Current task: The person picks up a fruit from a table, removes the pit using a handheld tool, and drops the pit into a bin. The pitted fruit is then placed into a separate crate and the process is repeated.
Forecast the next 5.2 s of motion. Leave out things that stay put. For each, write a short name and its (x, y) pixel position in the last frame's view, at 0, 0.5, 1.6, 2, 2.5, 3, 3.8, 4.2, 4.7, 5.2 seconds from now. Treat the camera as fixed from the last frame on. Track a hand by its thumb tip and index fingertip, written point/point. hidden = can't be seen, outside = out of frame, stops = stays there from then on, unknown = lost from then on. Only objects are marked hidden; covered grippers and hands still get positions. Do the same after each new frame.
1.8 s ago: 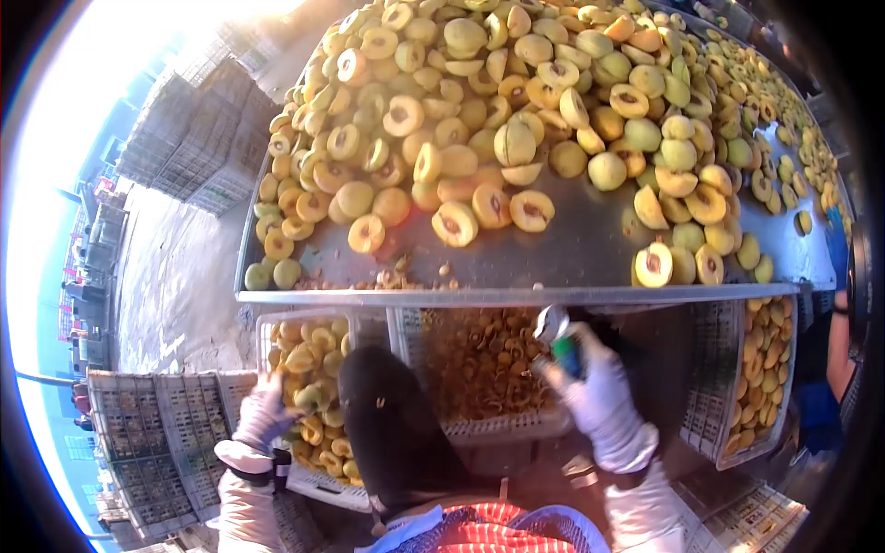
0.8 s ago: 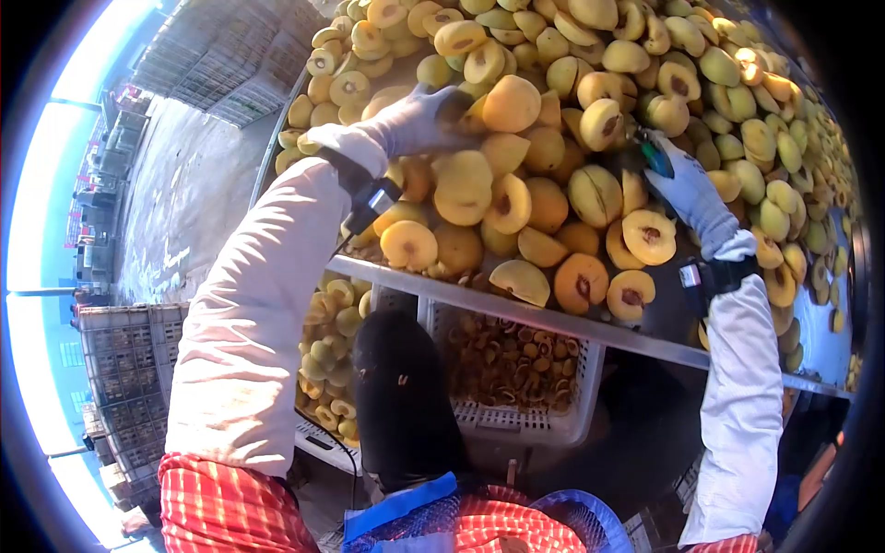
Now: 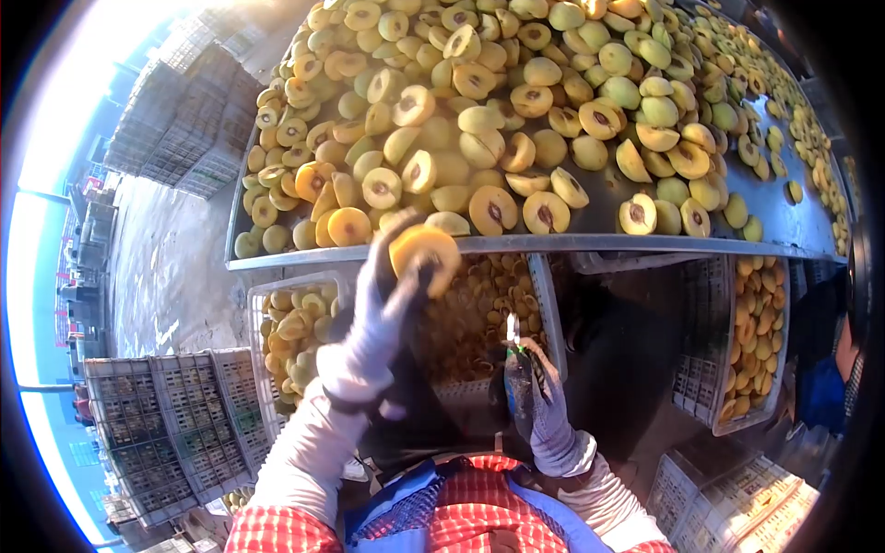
green-handled pitting tool: (514, 348) (488, 394) (497, 413) (475, 424) (461, 401) (479, 350) (474, 395) (481, 398) (480, 359) (490, 351)
yellow peach half: (425, 259) (466, 369) (493, 372) (475, 385) hidden hidden hidden hidden hidden hidden
orange-yellow peach half: (348, 227) (348, 227) (348, 227) (348, 227) (348, 227) (364, 240) (462, 364) (342, 365) hidden hidden
yellow peach half: (447, 224) (447, 224) (447, 224) (447, 224) (447, 224) (447, 224) (447, 224) (447, 224) (478, 220) (489, 210)
large peach half with pit: (492, 210) (492, 210) (492, 210) (492, 210) (492, 210) (492, 210) (492, 210) (492, 210) (510, 202) (505, 202)
left hand: (427, 254)/(408, 213) (463, 362)/(453, 334) (500, 373)/(505, 340) (450, 375)/(480, 373) (325, 320)/(296, 300) (386, 263)/(370, 233) (456, 356)/(465, 338) (343, 359)/(347, 348) (468, 233)/(454, 199) (485, 222)/(481, 186)
right hand: (501, 377)/(502, 355) (475, 415)/(482, 397) (473, 432)/(474, 410) (490, 407)/(485, 449) (472, 387)/(452, 420) (481, 357)/(464, 370) (459, 409)/(462, 414) (496, 383)/(479, 421) (484, 363)/(460, 380) (494, 354)/(476, 365)

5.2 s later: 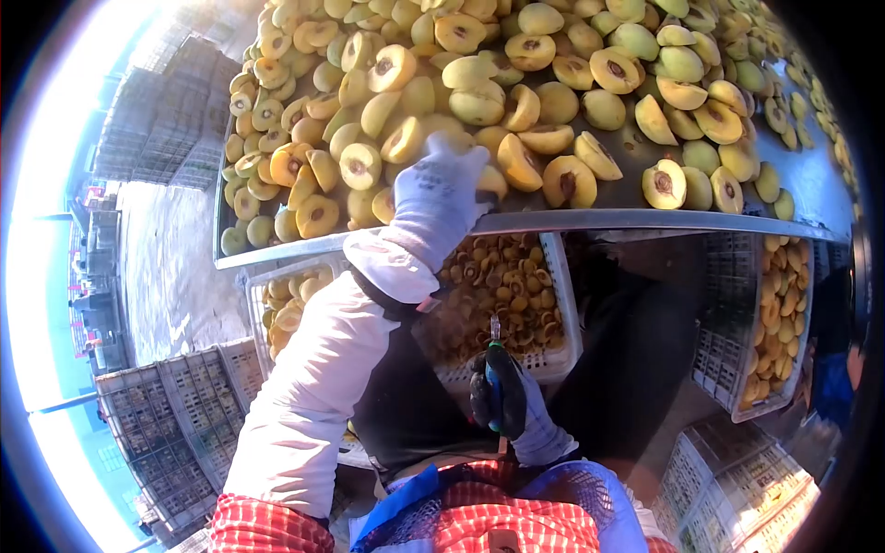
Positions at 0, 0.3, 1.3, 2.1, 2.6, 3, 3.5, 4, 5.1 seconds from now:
green-handled pitting tool: (495, 348) (540, 343) (522, 405) (519, 407) (509, 443) (488, 440) (498, 423) (447, 420) (486, 359)
yellow peach half: (487, 182) (475, 260) (503, 370) (508, 387) (506, 390) (484, 391) (445, 388) (376, 382) hidden
left hand: (482, 199)/(475, 156) (489, 266)/(475, 220) (507, 374)/(498, 338) (514, 393)/(512, 352) (522, 408)/(529, 370) (496, 396)/(504, 374) (407, 377)/(444, 369) (335, 394)/(363, 361) (421, 210)/(383, 188)
right hand: (499, 352)/(479, 364) (520, 363)/(528, 339) (509, 424)/(521, 388) (496, 437)/(504, 404) (523, 428)/(513, 469) (501, 424)/(495, 461) (516, 410)/(495, 446) (429, 440)/(429, 414) (469, 378)/(470, 360)

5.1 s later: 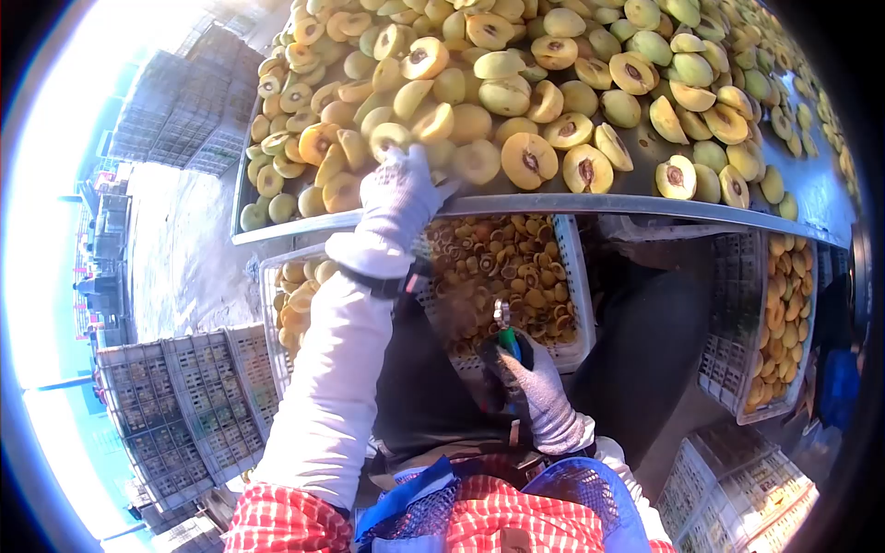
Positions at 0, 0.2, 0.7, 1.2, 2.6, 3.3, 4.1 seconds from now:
green-handled pitting tool: (506, 336) (516, 323) (549, 292) (507, 358) (514, 345) (524, 312) (546, 294)
yellow peach half: hidden hidden (505, 297) (491, 324) (365, 378) hidden hidden
yellow peach half: hidden hidden (389, 185) (389, 185) (389, 185) (387, 175) (446, 197)
left hand: (451, 188)/(414, 166) (444, 190)/(411, 162) (494, 269)/(490, 248) (474, 308)/(485, 287) (361, 366)/(356, 347) (409, 186)/(372, 171) (460, 225)/(445, 173)
right hand: (490, 354)/(489, 338) (504, 337)/(503, 324) (532, 317)/(534, 289) (497, 375)/(516, 342) (486, 363)/(495, 358) (513, 323)/(515, 303) (541, 302)/(527, 295)

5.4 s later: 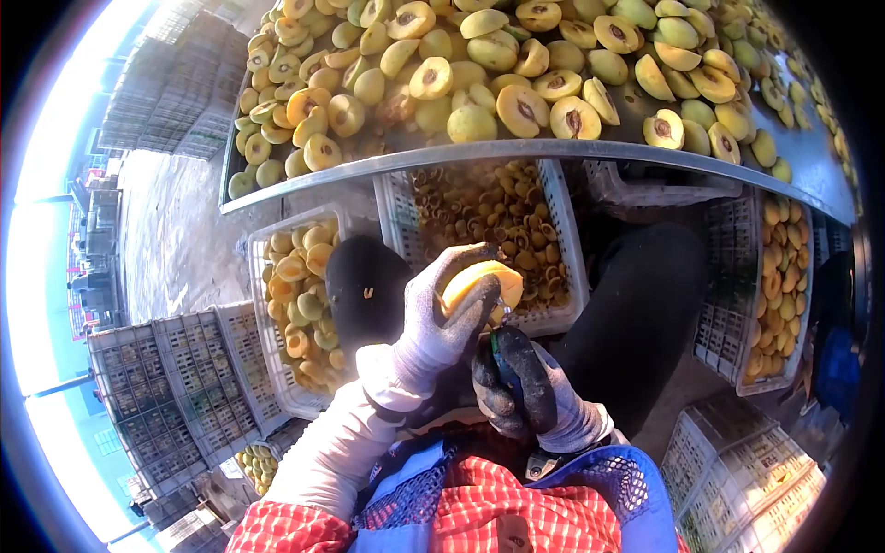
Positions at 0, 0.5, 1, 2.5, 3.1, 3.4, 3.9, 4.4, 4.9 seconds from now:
green-handled pitting tool: (499, 336) (531, 328) (491, 309) (496, 302) (504, 309) (503, 315) (505, 316) (502, 330) (496, 329)
yellow peach half: (483, 289) (477, 304) (363, 300) hidden hidden hidden hidden hidden hidden
yellow peach half: (322, 153) (322, 153) (322, 153) (477, 261) (484, 273) (486, 278) (487, 280) (497, 281) (499, 291)
peach pit: hidden hidden hidden (483, 269) hidden hidden hidden hidden (491, 304)
left hand: (495, 287)/(488, 252) (445, 271)/(488, 275) (338, 296)/(358, 281) (472, 243)/(471, 235) (482, 261)/(473, 246) (490, 266)/(484, 262) (483, 271)/(475, 256) (497, 278)/(488, 249) (471, 265)/(487, 266)
right hand: (512, 345)/(494, 353) (550, 313)/(527, 362) (465, 323)/(476, 307) (480, 316)/(485, 290) (492, 327)/(499, 298) (493, 331)/(490, 315) (493, 346)/(490, 314) (502, 323)/(485, 353) (520, 313)/(514, 365)

